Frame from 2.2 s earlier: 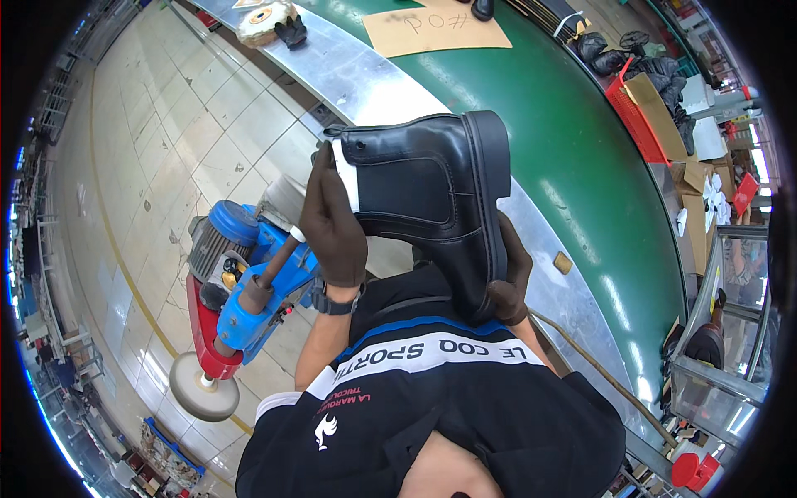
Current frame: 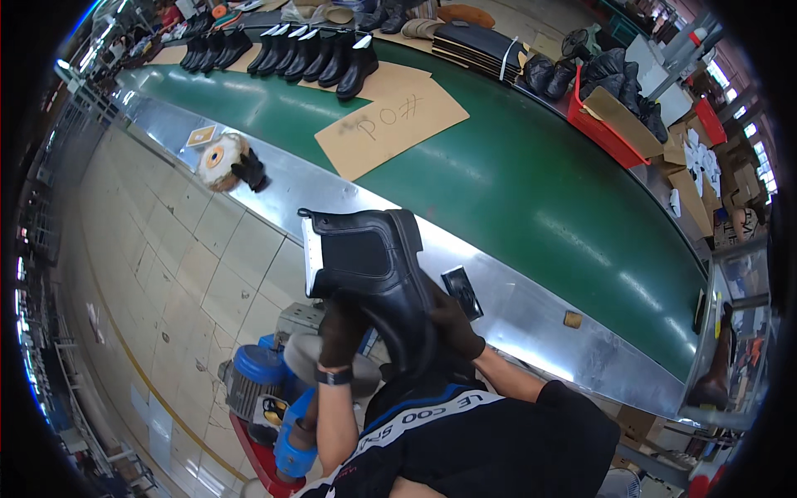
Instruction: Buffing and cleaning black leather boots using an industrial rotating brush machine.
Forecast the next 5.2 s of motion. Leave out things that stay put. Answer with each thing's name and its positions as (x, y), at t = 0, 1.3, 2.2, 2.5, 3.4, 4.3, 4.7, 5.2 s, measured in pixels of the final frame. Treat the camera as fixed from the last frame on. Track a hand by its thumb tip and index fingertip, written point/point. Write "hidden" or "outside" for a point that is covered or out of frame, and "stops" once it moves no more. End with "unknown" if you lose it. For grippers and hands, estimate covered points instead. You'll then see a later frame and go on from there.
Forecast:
black leather ankle boot: (376, 274) (326, 283) (330, 290) (345, 293) (434, 124) (407, 102) (413, 88) (417, 88)
cardboard sheet marked PO#: (391, 126) (391, 126) (374, 123) (369, 124) (418, 77) (379, 66) (411, 57) (398, 84)
left hand: (351, 311)/(354, 278) (323, 294)/(349, 282) (326, 301)/(342, 297) (346, 306)/(350, 305) (429, 138)/(427, 109) (340, 72)/(338, 64) (405, 83)/(401, 72) (354, 97)/(337, 84)
right hand: (423, 325)/(410, 278) (417, 197)/(424, 200) (421, 148)/(441, 142) (418, 143)/(434, 140) (497, 51)/(493, 49) (418, 86)/(446, 87) (398, 103)/(427, 93) (427, 151)/(435, 134)

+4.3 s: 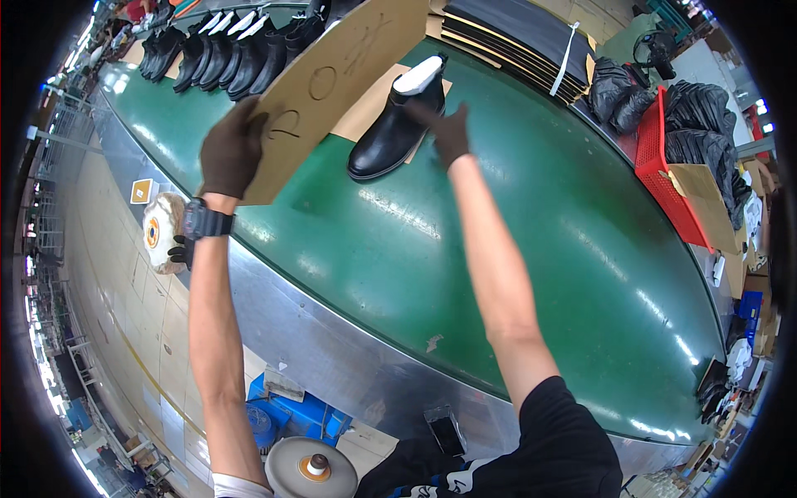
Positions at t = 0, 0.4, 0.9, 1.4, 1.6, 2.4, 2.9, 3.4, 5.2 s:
black leather ankle boot: (398, 122) (407, 98) (412, 107) (412, 107) (412, 107) (412, 107) (412, 107) hidden hidden
black leather ankle boot: (325, 77) (325, 77) (334, 77) (337, 76) (346, 70) (329, 420) outside outside (440, 490)
cardboard sheet marked PO#: (334, 85) (393, 59) (383, 122) stops
black rectangular polishing wax block: (445, 432) (445, 432) (445, 432) (445, 432) (445, 432) (445, 432) (445, 432) (445, 432) (445, 411)
left hand: (263, 112)/(260, 95) (386, 108)/(379, 85) (317, 119)/(291, 99) (333, 107)/(330, 115) (329, 115)/(321, 105) (292, 457)/(271, 452) outside outside/(370, 492) (357, 473)/(376, 466)
right hand: (415, 100)/(462, 93) (384, 123)/(433, 100) (428, 202)/(441, 177) (432, 206)/(441, 188) (434, 203)/(442, 187) (419, 474)/(350, 387) outside outside/(491, 475) (462, 384)/(479, 357)

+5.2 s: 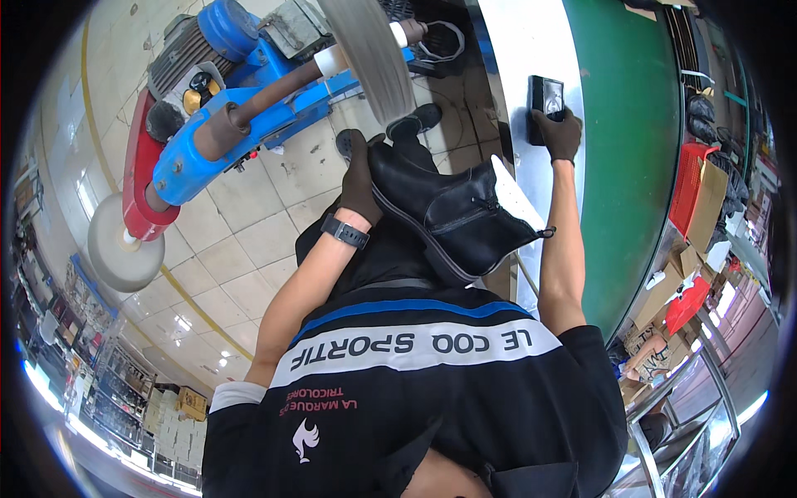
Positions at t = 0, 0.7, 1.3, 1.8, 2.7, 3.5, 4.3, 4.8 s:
black leather ankle boot: (455, 214) (440, 178) (412, 199) (382, 175) (408, 209) (421, 172) (401, 156) (405, 149)
left hand: (354, 133)/(386, 139) (342, 91)/(380, 91) (340, 119)/(383, 120) (401, 127)/(413, 135) (381, 183)/(389, 169) (357, 117)/(363, 112) (335, 95)/(362, 85) (289, 118)/(321, 113)
right hand: (534, 118)/(557, 111) (442, 243)/(433, 215) (430, 285)/(447, 197) (404, 199)/(388, 139) (434, 248)/(420, 186) (443, 206)/(423, 193) (402, 200)/(412, 165) (450, 159)/(422, 161)

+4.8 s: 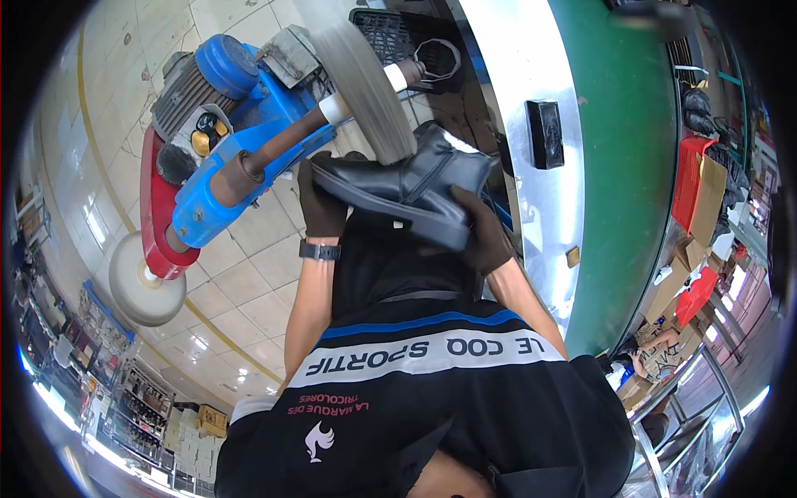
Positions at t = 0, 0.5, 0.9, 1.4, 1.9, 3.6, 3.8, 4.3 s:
black leather ankle boot: (413, 184) (406, 188) (391, 183) (378, 176) (430, 155) (423, 208) (410, 211) (405, 218)
left hand: (300, 159)/(330, 152) (315, 149)/(336, 150) (289, 152)/(314, 147) (393, 110)/(365, 102) (486, 116)/(495, 103) (374, 151)/(381, 153) (355, 154)/(373, 153) (334, 186)/(349, 180)
right hand: (456, 195)/(430, 193) (449, 203)/(460, 169) (450, 174)/(441, 158) (419, 195)/(404, 190) (403, 186)/(392, 171) (425, 220)/(406, 212) (413, 231)/(398, 224) (411, 267)/(448, 188)

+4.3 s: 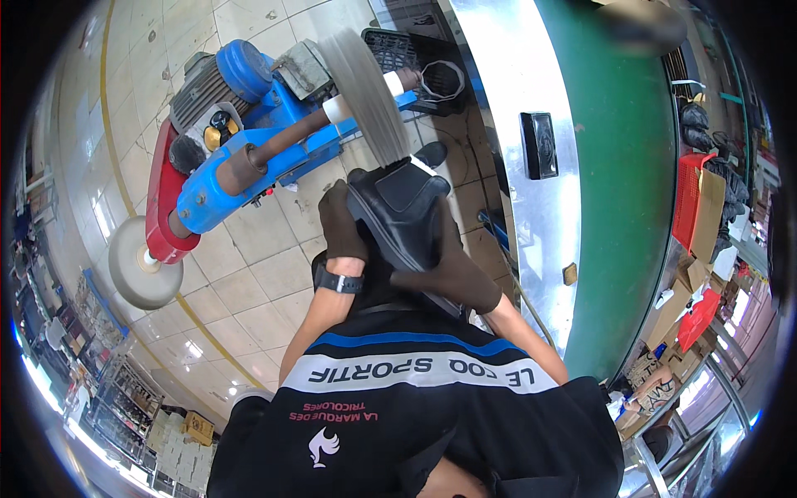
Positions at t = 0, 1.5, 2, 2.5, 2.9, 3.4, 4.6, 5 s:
black leather ankle boot: (401, 218) (433, 203) (442, 193) (420, 209) (414, 210) (400, 216) (407, 222) (403, 225)
left hand: (335, 185)/(351, 181) (393, 194)/(389, 171) (391, 160)/(399, 154) (373, 182)/(381, 176) (365, 178)/(375, 168) (364, 189)/(369, 171) (366, 208)/(357, 190) (361, 215)/(360, 192)
right hand: (402, 262)/(445, 191) (470, 227)/(477, 182) (477, 202)/(480, 174) (451, 214)/(457, 189) (445, 202)/(442, 189) (429, 197)/(421, 196) (449, 254)/(450, 203) (454, 258)/(451, 204)

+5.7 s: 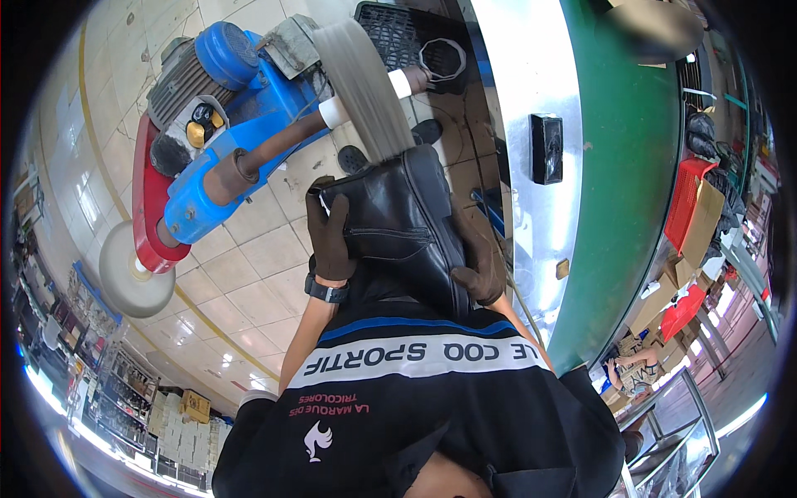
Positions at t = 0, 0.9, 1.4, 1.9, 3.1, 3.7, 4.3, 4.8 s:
black leather ankle boot: (398, 224) (399, 198) (405, 202) (414, 174) (413, 181) (407, 191) (491, 280) (502, 237)
left hand: (355, 213)/(343, 187) (334, 154)/(355, 150) (342, 162)/(363, 157) (379, 164)/(371, 137) (377, 160)/(377, 144) (368, 202)/(366, 166) (359, 245)/(416, 193) (456, 231)/(478, 134)
right hand: (453, 274)/(453, 201) (430, 194)/(428, 168) (431, 203)/(438, 174) (429, 167)/(439, 145) (407, 156)/(410, 138) (433, 174)/(417, 175) (548, 342)/(539, 255) (527, 280)/(511, 227)

